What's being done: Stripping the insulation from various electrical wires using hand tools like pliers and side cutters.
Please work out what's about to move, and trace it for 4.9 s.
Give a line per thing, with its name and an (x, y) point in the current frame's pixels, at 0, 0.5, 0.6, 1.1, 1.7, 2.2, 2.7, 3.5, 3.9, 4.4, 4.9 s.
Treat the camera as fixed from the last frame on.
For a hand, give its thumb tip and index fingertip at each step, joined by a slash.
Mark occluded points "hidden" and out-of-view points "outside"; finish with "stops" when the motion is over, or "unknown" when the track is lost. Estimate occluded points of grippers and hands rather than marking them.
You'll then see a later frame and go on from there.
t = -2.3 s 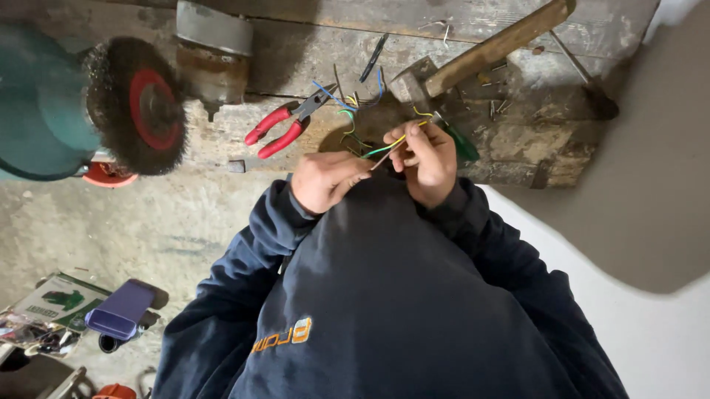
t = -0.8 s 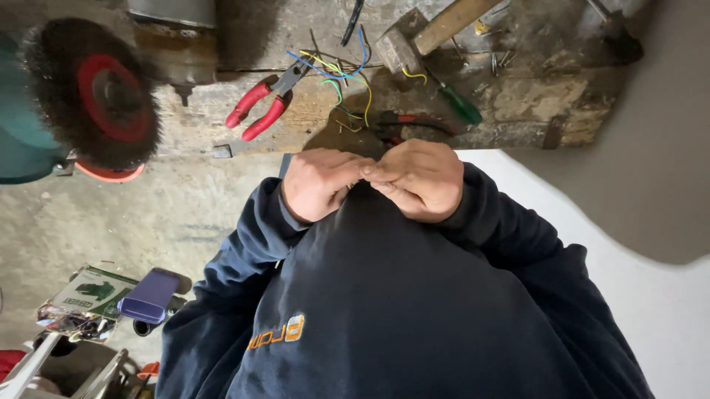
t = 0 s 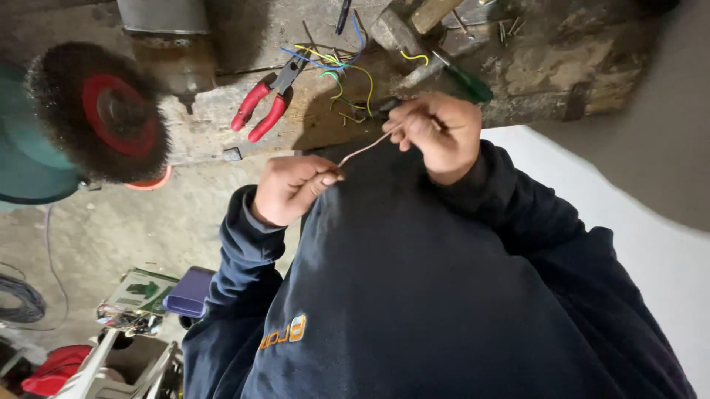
brown insulated copper wire: (366, 147) (349, 144) (342, 141) (309, 159) (309, 146) (314, 137) (335, 139) (350, 153) (362, 162) (361, 173) (367, 174)
pliers with red and black handles: (386, 107) (386, 107) (386, 107) (386, 107) (377, 121) (444, 113) (398, 135) (380, 151) (382, 150) (364, 137) (362, 136)
left hand: (333, 177)/(334, 173) (305, 148)/(306, 147) (289, 137)/(287, 132) (303, 171)/(319, 141) (296, 159)/(305, 160) (312, 167)/(325, 132) (325, 162)/(346, 163) (330, 162)/(346, 172) (344, 171)/(354, 175) (338, 174)/(346, 197) (342, 171)/(348, 191)
right hand: (408, 120)/(401, 127) (432, 131)/(419, 130) (436, 131)/(422, 132) (389, 143)/(377, 134) (377, 144)/(378, 99) (435, 161)/(410, 136) (411, 163)/(386, 109) (378, 160)/(357, 116) (370, 155)/(365, 131) (343, 132)/(345, 107) (341, 128)/(340, 105)

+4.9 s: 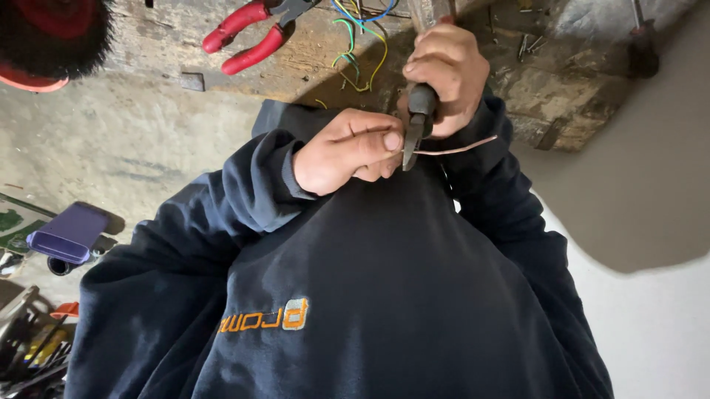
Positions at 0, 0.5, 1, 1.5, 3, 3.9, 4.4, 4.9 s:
brown insulated copper wire: (419, 153) (424, 179) (425, 191) (425, 190) (424, 162) (451, 187) (445, 227) (433, 244)
pliers with red and black handles: (419, 109) (415, 140) (414, 151) (415, 149) (424, 113) (443, 192) (427, 216) (444, 211)
left hand: (394, 140)/(388, 165) (400, 182)/(391, 174) (402, 205)/(396, 189) (403, 204)/(395, 189) (397, 148)/(393, 175) (424, 273)/(417, 241) (396, 299)/(364, 272) (388, 305)/(358, 272)
right hand: (394, 92)/(412, 65) (387, 138)/(405, 98) (387, 135)/(400, 112) (393, 126)/(402, 108) (391, 108)/(416, 70) (420, 207)/(407, 164) (406, 235)/(409, 204) (405, 231)/(425, 200)

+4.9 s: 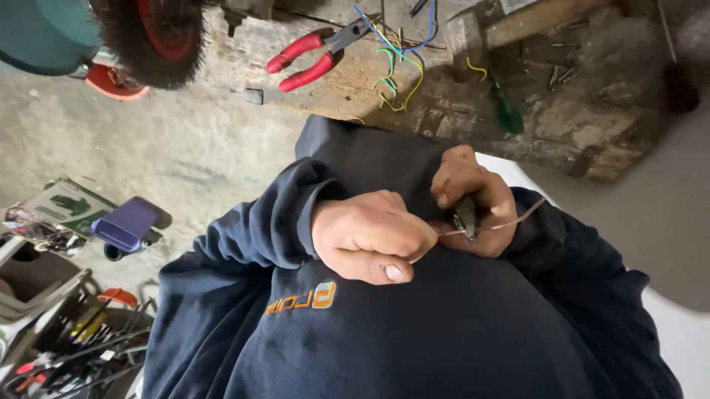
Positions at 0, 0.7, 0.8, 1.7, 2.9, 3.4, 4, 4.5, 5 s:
brown insulated copper wire: (446, 233) (455, 232) (468, 215) (450, 211) (458, 210) (445, 209) (449, 207) (459, 191) (490, 204)
pliers with red and black handles: (466, 214) (462, 219) (463, 209) (465, 182) (467, 183) (457, 177) (459, 183) (478, 185) (481, 215)
left hand: (401, 283)/(379, 258) (434, 259)/(454, 277) (442, 256)/(454, 276) (452, 217)/(440, 202) (451, 212)/(458, 200) (431, 211)/(434, 205) (432, 216)/(434, 208) (418, 216)/(423, 207) (497, 325)/(461, 289)
right hand: (430, 234)/(447, 202) (447, 233)/(438, 199) (447, 224)/(438, 187) (432, 175)/(456, 134) (439, 158)/(458, 145) (431, 160)/(453, 138) (434, 164)/(451, 156) (444, 199)/(451, 182) (471, 245)/(459, 206)

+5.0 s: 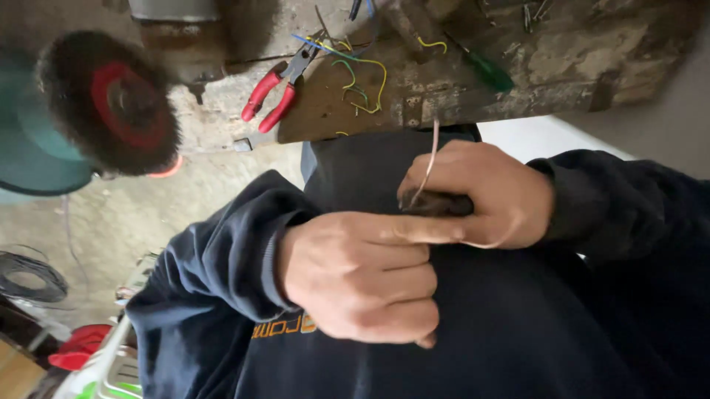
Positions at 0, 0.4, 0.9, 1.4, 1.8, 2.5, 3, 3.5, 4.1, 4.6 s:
brown insulated copper wire: (413, 204) (415, 217) (382, 238) (295, 230) (308, 220) (319, 208) (337, 229) (368, 252) (329, 257) (185, 255)
pliers with red and black handles: (435, 204) (430, 219) (462, 207) (471, 147) (368, 186) (344, 167) (359, 198) (388, 227) (380, 221) (508, 198)
left hand: (439, 338)/(395, 305) (381, 346)/(349, 295) (293, 330)/(290, 300) (220, 317)/(228, 302) (171, 266)/(237, 277) (183, 248)/(245, 263) (245, 301)/(254, 285) (287, 329)/(286, 309) (245, 324)/(259, 308) (118, 280)/(175, 264)
right hand: (432, 239)/(409, 201) (419, 247)/(407, 221) (444, 214)/(449, 206) (469, 192)/(463, 147) (373, 186)/(355, 152) (325, 161)/(319, 133) (340, 218)/(335, 181) (366, 244)/(372, 218) (359, 218)/(362, 209) (463, 183)/(507, 172)

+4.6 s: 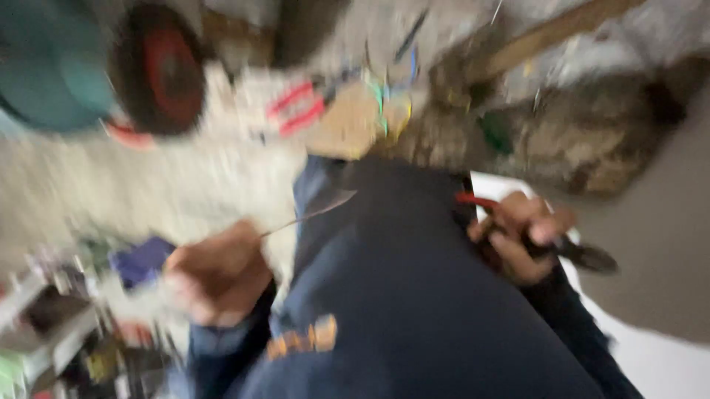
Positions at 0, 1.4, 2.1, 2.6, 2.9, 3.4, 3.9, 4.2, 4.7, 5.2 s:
brown insulated copper wire: (286, 225) (422, 235) (461, 240) (318, 210) (327, 204) (326, 202) (334, 202) (330, 198) (357, 186) (367, 175)
pliers with red and black handles: (544, 242) (440, 234) (489, 229) (497, 186) (411, 149) (410, 154) (407, 154) (414, 146) (467, 138) (467, 138)
left hand: (233, 232)/(261, 233) (384, 344)/(351, 301) (393, 287)/(366, 281) (198, 274)/(238, 265) (217, 257)/(252, 255) (214, 242)/(251, 244) (227, 232)/(256, 237) (220, 229)/(250, 234) (255, 208)/(284, 221) (325, 199)/(306, 187)
right hand: (505, 222)/(548, 221) (407, 240)/(408, 216) (430, 248)/(455, 235) (457, 194)/(479, 188) (411, 159)/(412, 131) (419, 171)/(417, 125) (421, 164)/(410, 114) (418, 162)/(424, 117) (391, 216)/(395, 223) (393, 182)/(401, 175)

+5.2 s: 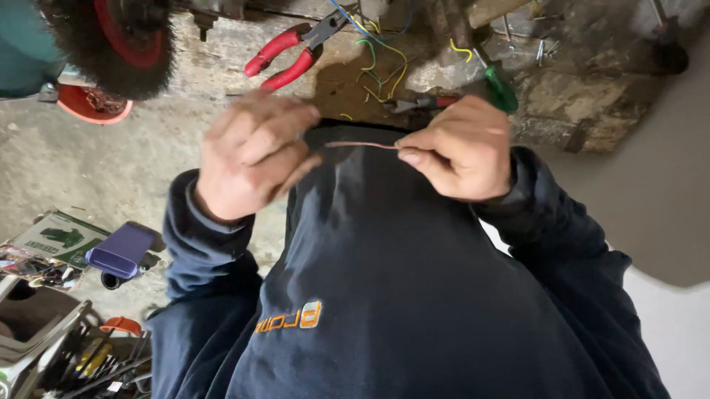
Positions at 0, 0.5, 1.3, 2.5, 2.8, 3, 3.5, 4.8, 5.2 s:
brown insulated copper wire: (372, 145) (344, 151) (354, 123) (367, 130) (363, 128) (358, 131) (351, 115) (394, 123) (387, 119)
left hand: (327, 173)/(305, 161) (310, 141)/(297, 129) (384, 127)/(379, 125) (398, 142)/(393, 134) (401, 141)/(392, 128) (399, 141)/(394, 131) (391, 130)/(383, 119) (399, 147)/(390, 144) (382, 126)/(368, 151)
right hand: (400, 152)/(408, 145) (404, 147)/(397, 159) (398, 135)/(409, 133) (430, 164)/(440, 122) (419, 148)/(433, 139) (431, 141)/(430, 160) (416, 142)/(430, 132) (430, 111)/(424, 100) (408, 96)/(398, 107)

